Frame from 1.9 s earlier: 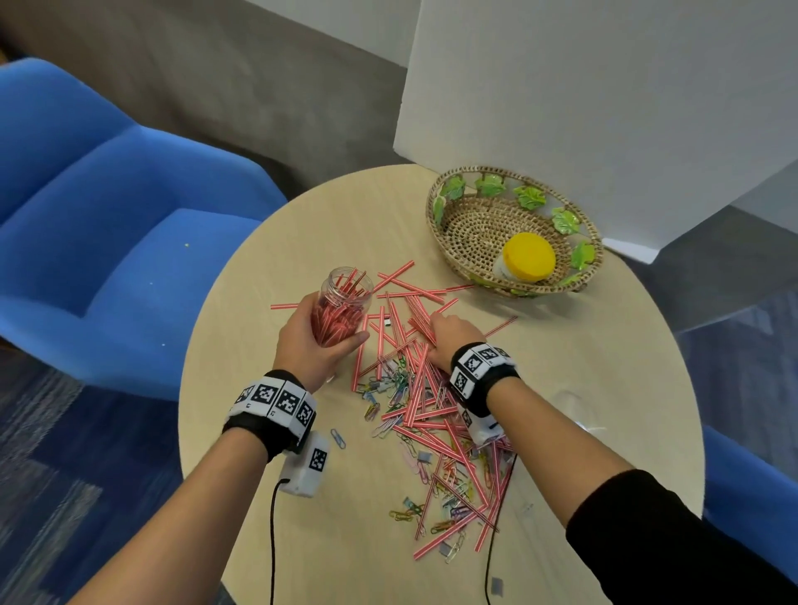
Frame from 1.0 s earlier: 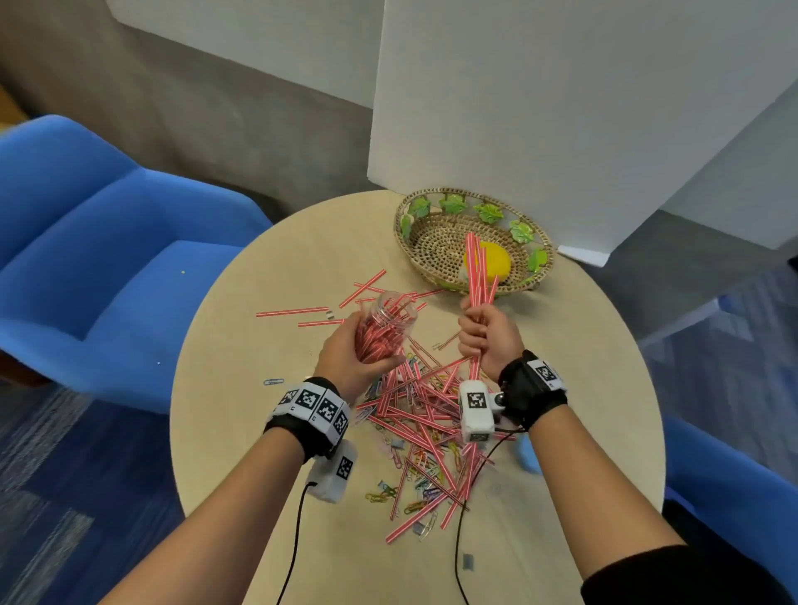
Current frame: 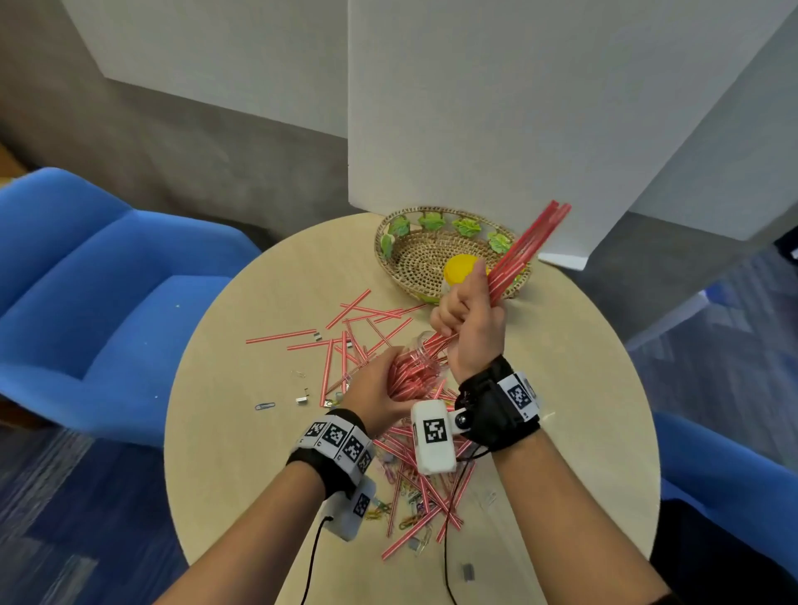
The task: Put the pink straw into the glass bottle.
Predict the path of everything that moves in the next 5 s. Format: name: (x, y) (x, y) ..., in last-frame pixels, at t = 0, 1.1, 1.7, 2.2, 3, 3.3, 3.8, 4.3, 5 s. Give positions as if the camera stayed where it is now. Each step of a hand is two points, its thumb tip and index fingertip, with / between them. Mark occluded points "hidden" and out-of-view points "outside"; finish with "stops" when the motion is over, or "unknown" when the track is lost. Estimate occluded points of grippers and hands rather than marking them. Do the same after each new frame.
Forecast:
clear glass bottle: (414, 372) (400, 365) (394, 361) (377, 368) (263, 339) (282, 341) (285, 343) (290, 346) (305, 358)
bunch of pink straws: (495, 279) (432, 345) (404, 349) hidden hidden hidden hidden hidden hidden
bunch of pink straws: hidden hidden hidden hidden (360, 306) (379, 337) (370, 358) (376, 364) (424, 348)
left hand: (437, 406)/(417, 364) (418, 403)/(398, 355) (414, 400)/(391, 355) (404, 398)/(382, 350) (288, 362)/(265, 336) (306, 363)/(284, 337) (309, 365)/(286, 338) (312, 369)/(288, 341) (328, 383)/(303, 356)
right hand: (473, 264)/(471, 315) (423, 322)/(417, 330) (426, 322)/(427, 322) (393, 341)/(386, 340) (384, 327)/(365, 299) (397, 343)/(398, 332) (370, 396)/(385, 357) (374, 384)/(386, 379) (418, 342)/(416, 347)

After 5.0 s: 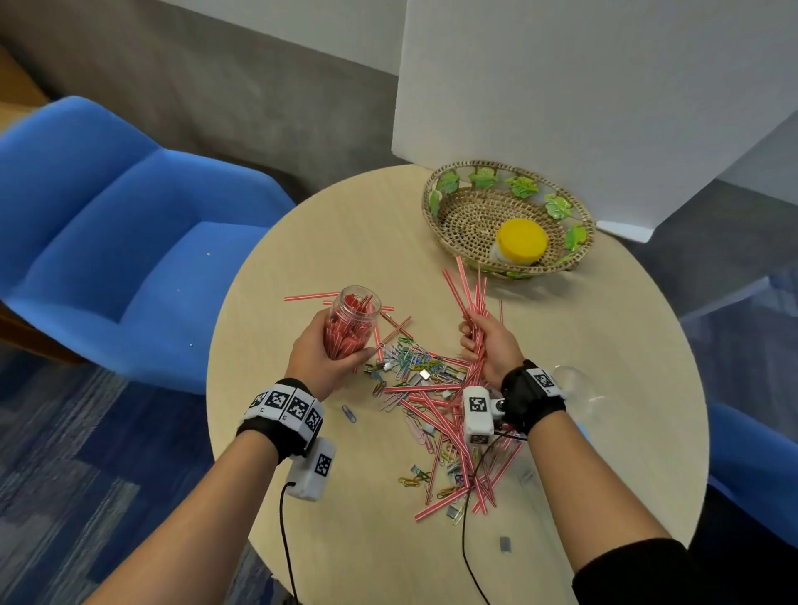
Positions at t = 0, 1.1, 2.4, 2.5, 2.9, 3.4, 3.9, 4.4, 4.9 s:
clear glass bottle: (350, 323) (437, 378) (460, 375) (464, 375) (468, 372) (460, 370) (467, 358) (456, 344) (447, 354)
bunch of pink straws: (475, 321) (606, 273) (674, 248) (681, 249) (632, 283) (604, 278) (548, 298) (513, 317) (504, 329)
left hand: (375, 351)/(348, 320) (451, 417)/(437, 359) (481, 418)/(463, 352) (483, 419)/(465, 353) (497, 413)/(466, 358) (485, 414)/(462, 361) (494, 398)/(468, 345) (480, 384)/(455, 330) (464, 397)/(443, 337)
right hand: (469, 314)/(467, 318) (631, 227)/(605, 281) (716, 196)/(682, 246) (725, 196)/(685, 249) (648, 241)/(623, 298) (619, 229)/(599, 282) (537, 269)/(525, 315) (492, 305)/(484, 305) (475, 342)/(480, 334)

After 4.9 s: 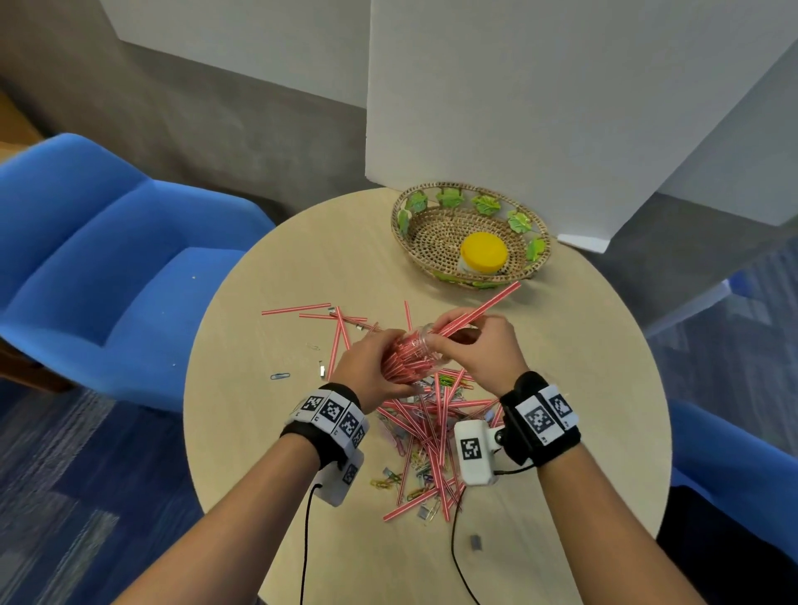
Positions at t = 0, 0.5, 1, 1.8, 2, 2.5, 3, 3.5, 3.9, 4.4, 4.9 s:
clear glass bottle: (410, 355) (410, 352) (404, 353) (383, 376) (380, 376) (379, 371) (388, 377) (390, 370) (386, 367) (361, 358) (358, 357)
bunch of pink straws: (455, 326) (420, 343) hidden hidden hidden hidden hidden hidden hidden hidden hidden
bunch of pink straws: hidden hidden hidden hidden (436, 410) (461, 406) (475, 399) (477, 396) (478, 392) (467, 371) hidden
left hand: (426, 394)/(407, 341) (425, 393)/(404, 342) (425, 392)/(405, 340) (402, 413)/(383, 364) (400, 412)/(380, 362) (399, 409)/(376, 360) (407, 415)/(386, 363) (412, 410)/(389, 357) (406, 404)/(386, 358) (386, 393)/(362, 353) (383, 390)/(357, 350)
right hand: (429, 339)/(434, 331) (443, 323)/(443, 318) (430, 337)/(429, 330) (417, 439)/(449, 418) (426, 435)/(438, 437) (458, 422)/(457, 403) (477, 427)/(466, 417) (467, 417)/(468, 379) (471, 410)/(452, 412) (447, 366)/(448, 396) (436, 333)/(428, 348)

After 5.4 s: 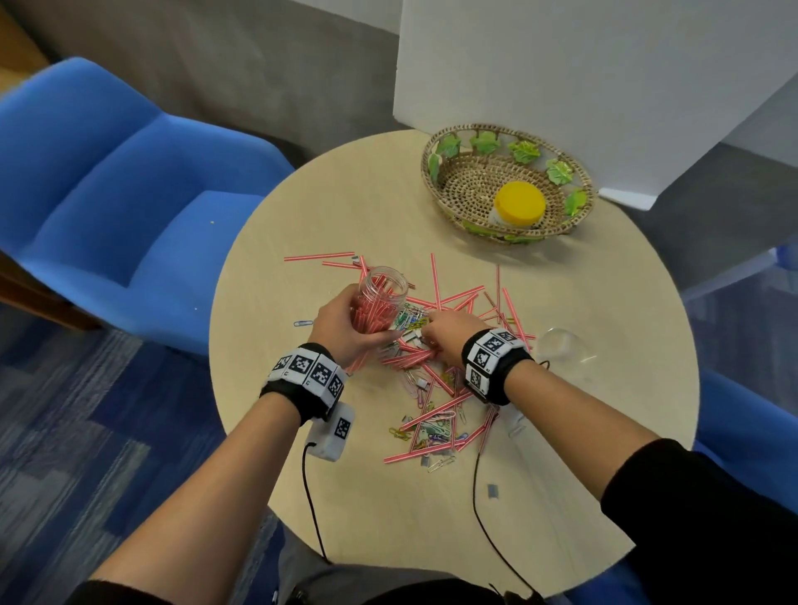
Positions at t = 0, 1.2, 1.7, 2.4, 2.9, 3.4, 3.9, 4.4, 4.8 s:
clear glass bottle: (377, 302) (391, 304) (393, 307) (391, 306) (399, 305) (397, 302) (400, 303) (463, 314) (460, 316)
bunch of pink straws: hidden (495, 317) (511, 333) (541, 290) (531, 315) (494, 308) (502, 298) (608, 203) (531, 258)
left hand: (401, 335)/(375, 297) (418, 336)/(390, 297) (420, 338)/(393, 301) (419, 339)/(392, 297) (424, 339)/(399, 296) (422, 333)/(396, 293) (427, 335)/(398, 294) (484, 358)/(464, 303) (487, 358)/(462, 304)
right hand: (440, 350)/(432, 342) (487, 305)/(482, 338) (491, 299)/(496, 318) (532, 280)/(517, 294) (498, 338)/(527, 329) (496, 328)/(508, 328) (499, 312)/(496, 321) (597, 170)/(587, 222) (507, 233)/(508, 285)

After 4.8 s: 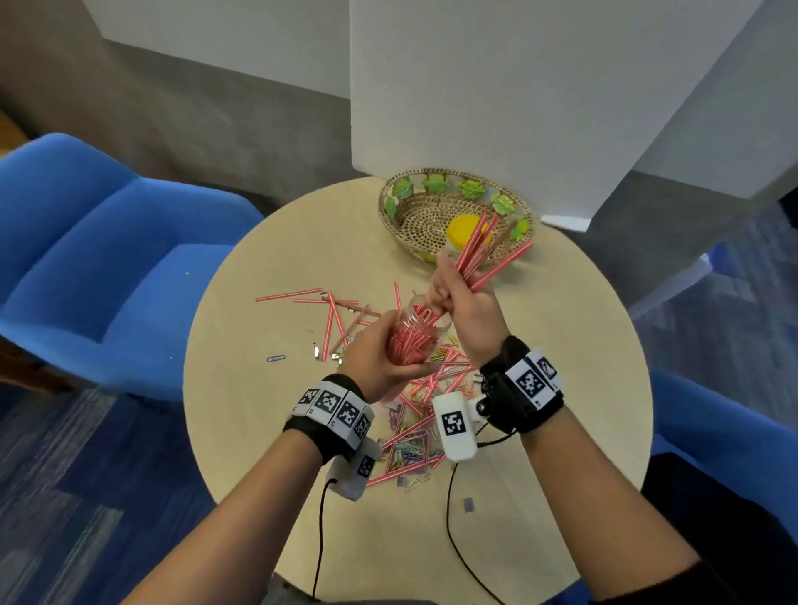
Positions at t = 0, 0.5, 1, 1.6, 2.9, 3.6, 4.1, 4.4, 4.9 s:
clear glass bottle: (415, 333) (389, 335) (388, 343) (348, 337) (243, 274) (244, 291) stops
bunch of pink straws: (463, 273) (416, 316) (401, 333) hidden hidden hidden hidden hidden hidden
bunch of pink straws: hidden hidden hidden hidden (297, 296) (348, 308) (365, 308) (362, 312) (367, 325)
left hand: (441, 369)/(418, 323) (416, 370)/(391, 320) (414, 381)/(394, 335) (376, 366)/(358, 320) (268, 290)/(237, 267) (272, 303)/(240, 284) stops
right hand: (440, 254)/(447, 298) (404, 305)/(418, 313) (399, 327)/(410, 329) (355, 316)/(355, 332) (303, 294)/(303, 293) (345, 285)/(329, 286) (368, 311)/(369, 313) (359, 336)/(372, 316) (371, 346)/(378, 332)

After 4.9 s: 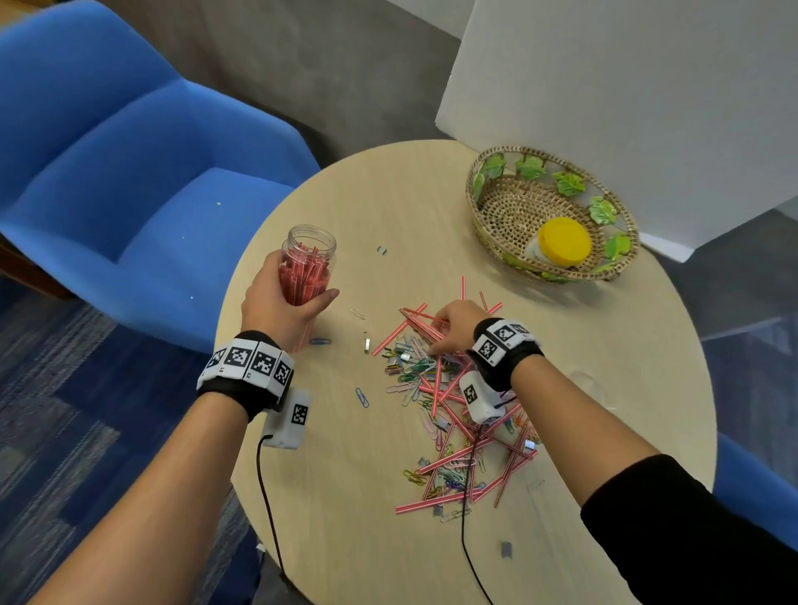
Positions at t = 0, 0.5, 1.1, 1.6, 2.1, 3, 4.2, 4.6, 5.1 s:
clear glass bottle: (304, 268) (324, 275) (312, 279) (352, 281) (351, 278) (345, 279) (348, 279) (351, 280) (357, 285)
bunch of pink straws: (429, 326) (471, 303) (431, 369) (574, 332) (538, 321) (529, 301) (463, 310) (457, 310) (451, 306)
left hand: (338, 289)/(303, 262) (356, 299)/(319, 267) (345, 298)/(308, 271) (379, 309)/(345, 272) (380, 304)/(345, 270) (375, 304)/(339, 272) (379, 302)/(341, 269) (380, 302)/(341, 269) (384, 313)/(351, 274)
right hand: (428, 351)/(440, 337) (466, 313)/(460, 328) (429, 371)/(430, 368) (562, 351)/(564, 350) (540, 323)/(543, 345) (527, 286)/(507, 316) (448, 330)/(481, 325) (462, 325)/(470, 337) (443, 320)/(467, 337)

